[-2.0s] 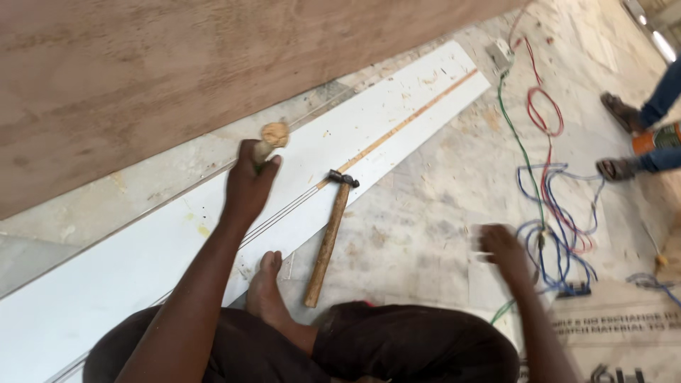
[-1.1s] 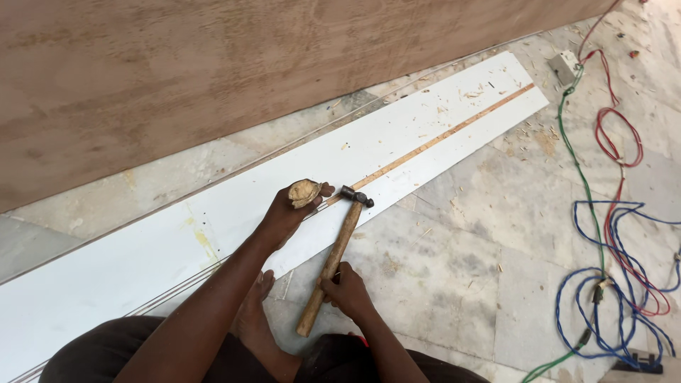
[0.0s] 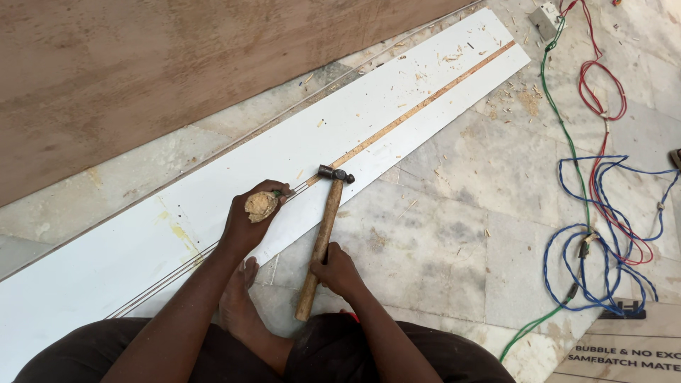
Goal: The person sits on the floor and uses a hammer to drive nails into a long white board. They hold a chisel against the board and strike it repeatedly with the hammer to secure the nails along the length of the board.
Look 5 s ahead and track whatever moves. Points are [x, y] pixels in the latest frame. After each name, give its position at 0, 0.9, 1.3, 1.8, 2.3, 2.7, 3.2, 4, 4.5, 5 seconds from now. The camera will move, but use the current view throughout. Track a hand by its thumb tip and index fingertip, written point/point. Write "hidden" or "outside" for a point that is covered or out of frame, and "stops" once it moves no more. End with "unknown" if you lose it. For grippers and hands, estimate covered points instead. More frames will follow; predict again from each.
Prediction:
ball-peen hammer with wooden handle: [325, 233] [326, 231] [325, 231] [325, 231] [325, 232] [327, 234] [395, 218] outside [436, 222] [344, 247]
chisel with frayed wooden handle: [267, 202] [269, 205] [270, 208] [273, 207] [274, 206] [282, 194] [317, 162] [315, 163] [303, 172] [288, 187]
left hand: [285, 199]/[287, 190] [289, 199]/[291, 191] [289, 201]/[291, 191] [291, 201]/[293, 194] [292, 202]/[293, 193] [294, 200]/[295, 186] [312, 171]/[310, 166] [308, 171]/[307, 167] [306, 179]/[304, 167] [296, 193]/[295, 177]
right hand: [310, 264]/[323, 260] [311, 265]/[323, 260] [311, 266]/[323, 260] [309, 265]/[321, 261] [310, 267]/[322, 261] [312, 260]/[319, 253] [383, 249]/[392, 235] [485, 305]/[489, 309] [428, 273]/[446, 261] [374, 281]/[387, 265]

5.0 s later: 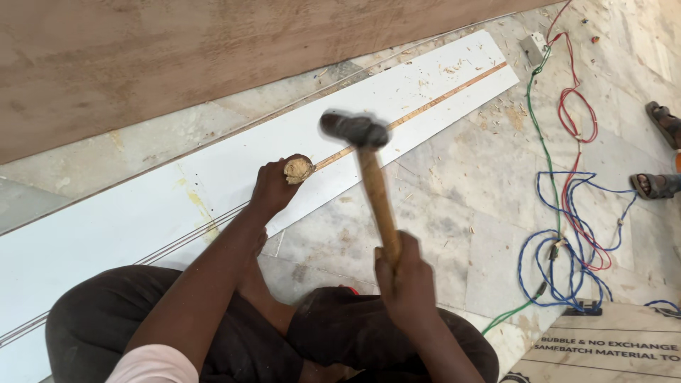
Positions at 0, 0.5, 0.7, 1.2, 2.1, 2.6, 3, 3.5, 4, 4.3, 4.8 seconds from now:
ball-peen hammer with wooden handle: [377, 191] [368, 198] [339, 209] [294, 246] [392, 244] [380, 241] [384, 245] [381, 247] [374, 246] [372, 246] [378, 233]
chisel with frayed wooden handle: [297, 170] [271, 184] [274, 183] [287, 185] [304, 162] [303, 157] [296, 103] [278, 165] [277, 169] [276, 172] [289, 162]
left hand: [304, 176]/[304, 161] [287, 181]/[290, 174] [287, 182]/[288, 176] [296, 184]/[301, 174] [311, 168]/[308, 153] [312, 161]/[318, 157] [302, 120]/[298, 111] [294, 168]/[296, 162] [292, 170]/[295, 166] [291, 174]/[294, 169] [297, 166]/[298, 152]
right hand: [379, 250]/[390, 238] [370, 251]/[379, 246] [357, 258]/[369, 240] [340, 275]/[342, 253] [379, 273]/[378, 276] [371, 265]/[368, 273] [373, 260]/[367, 266] [370, 261]/[367, 268] [364, 263]/[362, 269] [363, 264]/[363, 271] [368, 262]/[367, 257]

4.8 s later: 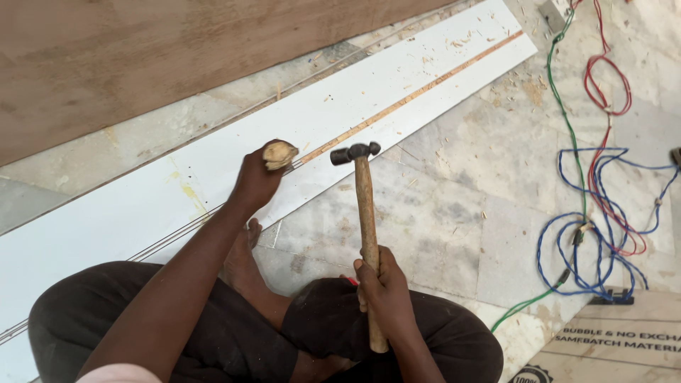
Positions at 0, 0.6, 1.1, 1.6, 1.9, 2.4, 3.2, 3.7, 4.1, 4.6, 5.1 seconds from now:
ball-peen hammer with wooden handle: [368, 230] [349, 202] [378, 187] [364, 197] [371, 179] [332, 206] [367, 221] [380, 216] [376, 213] [341, 202] [569, 230]
chisel with frayed wooden handle: [279, 157] [296, 148] [297, 139] [291, 152] [290, 155] [281, 162] [274, 151] [256, 168] [258, 168] [281, 152] [288, 152]
left hand: [287, 162]/[288, 147] [294, 159]/[296, 147] [292, 150]/[294, 137] [292, 160]/[295, 146] [291, 161]/[293, 146] [284, 165]/[287, 147] [283, 157]/[279, 147] [271, 169]/[271, 158] [273, 168]/[273, 160] [283, 161]/[282, 144] [284, 164]/[284, 147]
right hand: [357, 261]/[358, 255] [354, 251]/[369, 235] [359, 238]/[372, 232] [362, 241]/[376, 227] [371, 250]/[388, 232] [350, 246]/[363, 231] [360, 256]/[364, 253] [371, 249]/[370, 246] [367, 249]/[369, 246] [352, 258]/[364, 243] [406, 263]/[413, 263]

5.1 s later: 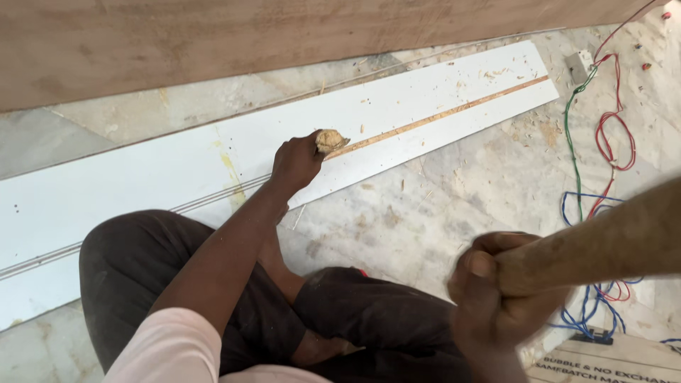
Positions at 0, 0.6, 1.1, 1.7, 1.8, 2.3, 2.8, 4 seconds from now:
ball-peen hammer with wooden handle: [606, 243] [368, 196] [381, 204] [415, 210] [416, 211] [414, 210] [410, 210] [406, 208]
chisel with frayed wooden handle: [327, 144] [318, 151] [296, 148] [289, 151] [287, 152] [286, 154] [285, 151] [287, 157]
left hand: [321, 154]/[324, 138] [321, 156]/[324, 139] [311, 152]/[311, 141] [303, 156]/[301, 148] [301, 156]/[301, 148] [301, 158]/[301, 150] [302, 154]/[301, 149] [303, 159]/[304, 153]
right hand: [444, 256]/[452, 256] [383, 237]/[395, 227] [380, 248]/[390, 239] [400, 245]/[400, 243] [401, 244]/[400, 241] [400, 244]/[400, 240] [398, 243]/[398, 240] [395, 243]/[395, 242]

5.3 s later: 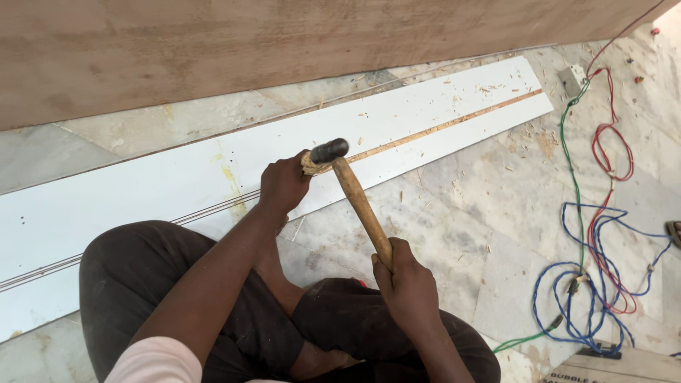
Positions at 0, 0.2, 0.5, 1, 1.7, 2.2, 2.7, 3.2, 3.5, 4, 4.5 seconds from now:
ball-peen hammer with wooden handle: [365, 214] [365, 209] [586, 224] [414, 199] [358, 204] [400, 214] [400, 206] [399, 206] [382, 204] [348, 217] [378, 206]
chisel with frayed wooden handle: [311, 164] [311, 163] [314, 162] [309, 167] [296, 172] [288, 161] [280, 167] [279, 169] [286, 167] [292, 167] [297, 162]
left hand: [312, 171]/[314, 155] [313, 170]/[314, 158] [309, 170]/[312, 156] [308, 175]/[312, 161] [303, 175]/[306, 166] [301, 166]/[298, 158] [295, 168]/[294, 165] [296, 170]/[295, 165] [293, 172]/[288, 167] [297, 171]/[298, 162] [299, 167]/[297, 154]
right hand: [374, 258]/[387, 247] [380, 253]/[395, 242] [433, 264]/[431, 267] [395, 245]/[410, 236] [375, 257]/[388, 241] [387, 247]/[389, 249] [388, 240]/[389, 243] [388, 240]/[390, 243] [381, 249]/[389, 245] [361, 258]/[376, 248] [372, 238]/[381, 238]

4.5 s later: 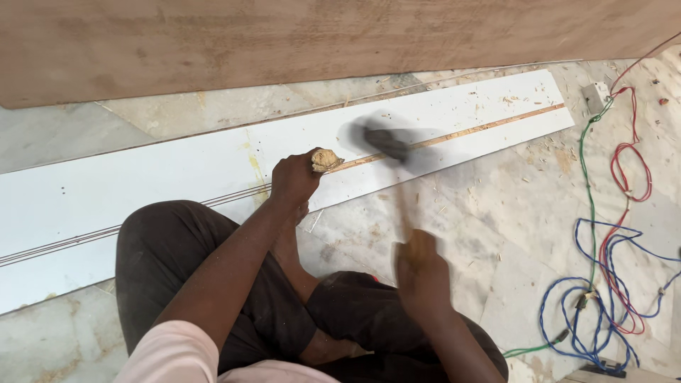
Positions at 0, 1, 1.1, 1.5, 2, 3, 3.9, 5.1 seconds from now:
ball-peen hammer with wooden handle: [404, 207] [375, 211] [386, 188] [377, 199] [405, 210] [403, 207] [606, 246] [360, 211]
chisel with frayed wooden handle: [322, 163] [318, 172] [314, 168] [300, 167] [304, 161] [305, 169] [315, 168] [303, 175]
left hand: [323, 168]/[322, 156] [320, 173]/[322, 161] [318, 175]/[321, 165] [312, 172]/[314, 166] [316, 165]/[314, 160] [312, 174]/[305, 174] [312, 173]/[314, 164] [308, 177]/[307, 171]
right hand: [397, 238]/[405, 239] [388, 247]/[400, 238] [396, 248]/[410, 236] [393, 245]/[406, 236] [397, 241]/[401, 244] [398, 244]/[404, 246] [401, 254]/[414, 245] [371, 248]/[384, 240]

